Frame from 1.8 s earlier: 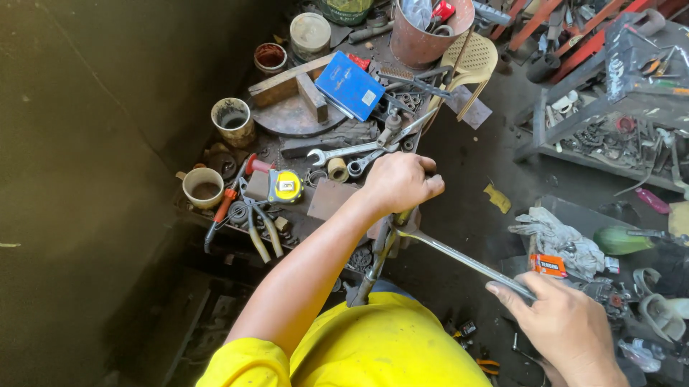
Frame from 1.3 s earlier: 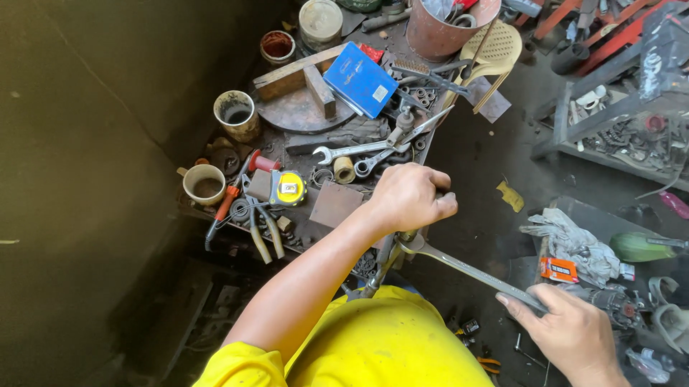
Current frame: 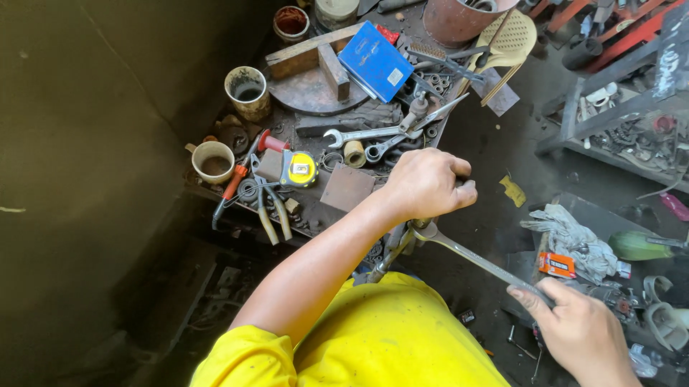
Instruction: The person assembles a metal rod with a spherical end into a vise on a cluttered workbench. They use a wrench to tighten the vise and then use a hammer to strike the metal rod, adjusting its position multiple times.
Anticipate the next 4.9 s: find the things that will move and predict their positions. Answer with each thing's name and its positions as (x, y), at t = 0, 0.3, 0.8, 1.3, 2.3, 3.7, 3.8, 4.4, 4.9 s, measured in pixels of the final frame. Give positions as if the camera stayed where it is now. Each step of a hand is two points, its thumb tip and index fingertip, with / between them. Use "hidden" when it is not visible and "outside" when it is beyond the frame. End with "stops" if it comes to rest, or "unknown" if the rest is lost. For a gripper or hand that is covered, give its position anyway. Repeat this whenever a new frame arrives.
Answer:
metal tie rod with ball joint ends: (405, 241) (406, 240) (404, 240) (407, 238) (406, 243) (428, 227) (428, 224) (436, 222) (405, 241)
long combination wrench: (484, 263) (483, 273) (485, 269) (487, 263) (488, 255) (421, 150) (411, 140) (405, 143) (405, 143)
left hand: (470, 186)/(458, 190) (472, 186)/(459, 190) (470, 187)/(461, 188) (470, 188)/(464, 186) (473, 191)/(461, 193) (488, 197)/(469, 196) (487, 192)/(470, 191) (482, 189)/(459, 149) (349, 278)/(361, 277)
right hand: (517, 291)/(541, 312) (512, 300)/(542, 337) (521, 304)/(546, 319) (517, 298)/(538, 313) (506, 272)/(527, 290) (442, 168)/(444, 161) (435, 161)/(436, 148) (431, 227)/(429, 188) (426, 201)/(434, 188)

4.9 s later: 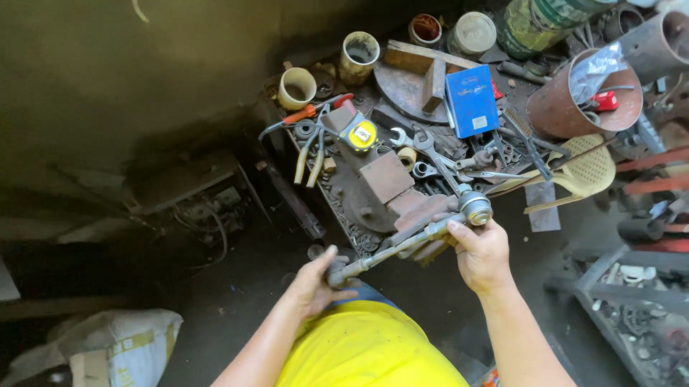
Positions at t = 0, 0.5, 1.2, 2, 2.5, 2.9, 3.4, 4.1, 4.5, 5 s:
metal tie rod with ball joint ends: (403, 246) (403, 245) (431, 227) (438, 228) (434, 230) (431, 231) (437, 229) (430, 229) (472, 219) (541, 175)
wire brush with dark handle: (529, 144) (529, 144) (529, 144) (529, 144) (529, 144) (529, 144) (529, 144) (528, 137) (558, 130) (501, 172)
left hand: (335, 247)/(342, 257) (347, 265)/(329, 261) (377, 247)/(363, 248) (376, 249)/(365, 252) (378, 250)/(366, 251) (372, 251)/(361, 255) (378, 248)/(368, 256) (362, 252)/(364, 250) (413, 250)/(419, 252) (534, 180)/(502, 185)
right hand: (446, 220)/(458, 214) (473, 215)/(466, 208) (478, 200)/(475, 203) (501, 210)/(507, 183) (469, 215)/(467, 197) (470, 216)/(465, 205) (521, 186)/(521, 177) (526, 151)/(539, 140) (560, 155)/(560, 157) (522, 208)/(508, 181)

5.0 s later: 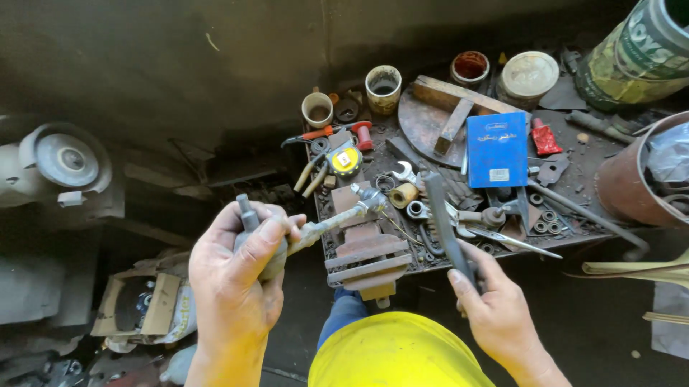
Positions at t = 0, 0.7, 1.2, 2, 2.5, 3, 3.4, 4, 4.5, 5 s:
metal tie rod with ball joint ends: (321, 227) (300, 202) (319, 221) (318, 229) (319, 217) (332, 184) (334, 189) (324, 181) (317, 186) (333, 187)
wire brush with dark handle: (447, 231) (363, 203) (384, 208) (402, 205) (385, 201) (420, 221) (427, 235) (378, 183) (390, 219) (378, 172)
left hand: (276, 224)/(272, 223) (293, 177)/(281, 175) (309, 258)/(322, 224) (291, 286)/(331, 250) (319, 249)/(353, 214) (320, 177)/(334, 140) (335, 175)/(341, 157) (310, 110)/(313, 131) (324, 98)/(312, 125) (311, 113)/(304, 135)
right hand: (454, 278)/(458, 245) (388, 243)/(375, 210) (415, 238)/(394, 214) (431, 221)/(397, 211) (390, 213)/(373, 210) (441, 258)/(429, 229) (440, 271)/(428, 237) (409, 225)/(396, 202) (385, 214)/(372, 193) (389, 196)/(379, 175)

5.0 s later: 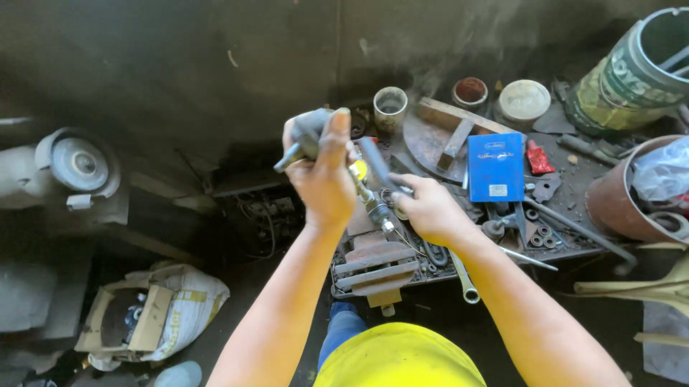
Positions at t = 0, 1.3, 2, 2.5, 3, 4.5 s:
metal tie rod with ball joint ends: (356, 181) (331, 253) (366, 269) stops
wire brush with dark handle: (388, 177) (537, 226) stops
left hand: (341, 113)/(333, 133) (249, 226)/(261, 252) (307, 258)/(320, 247) (315, 274)/(334, 279) (324, 293)/(307, 274) (330, 288)/(319, 272)
right hand: (399, 199)/(388, 180) (399, 274)/(394, 246) (426, 272)/(422, 257) (429, 267)/(422, 252) (429, 263)/(422, 250) (429, 270)/(423, 242)

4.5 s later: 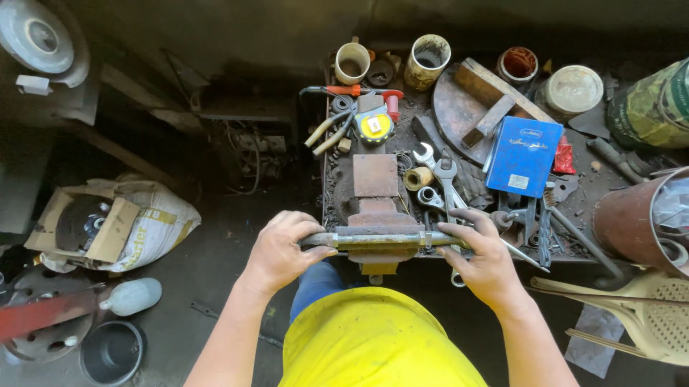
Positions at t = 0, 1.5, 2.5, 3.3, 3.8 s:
left hand: (332, 250)/(322, 230) (344, 253)/(321, 241) (350, 254)/(322, 242) (353, 254)/(333, 234) (356, 251)/(332, 234)
right hand: (439, 251)/(441, 222) (446, 247)/(449, 225) (447, 245)/(455, 221) (450, 241)/(459, 228) (450, 241)/(459, 226)

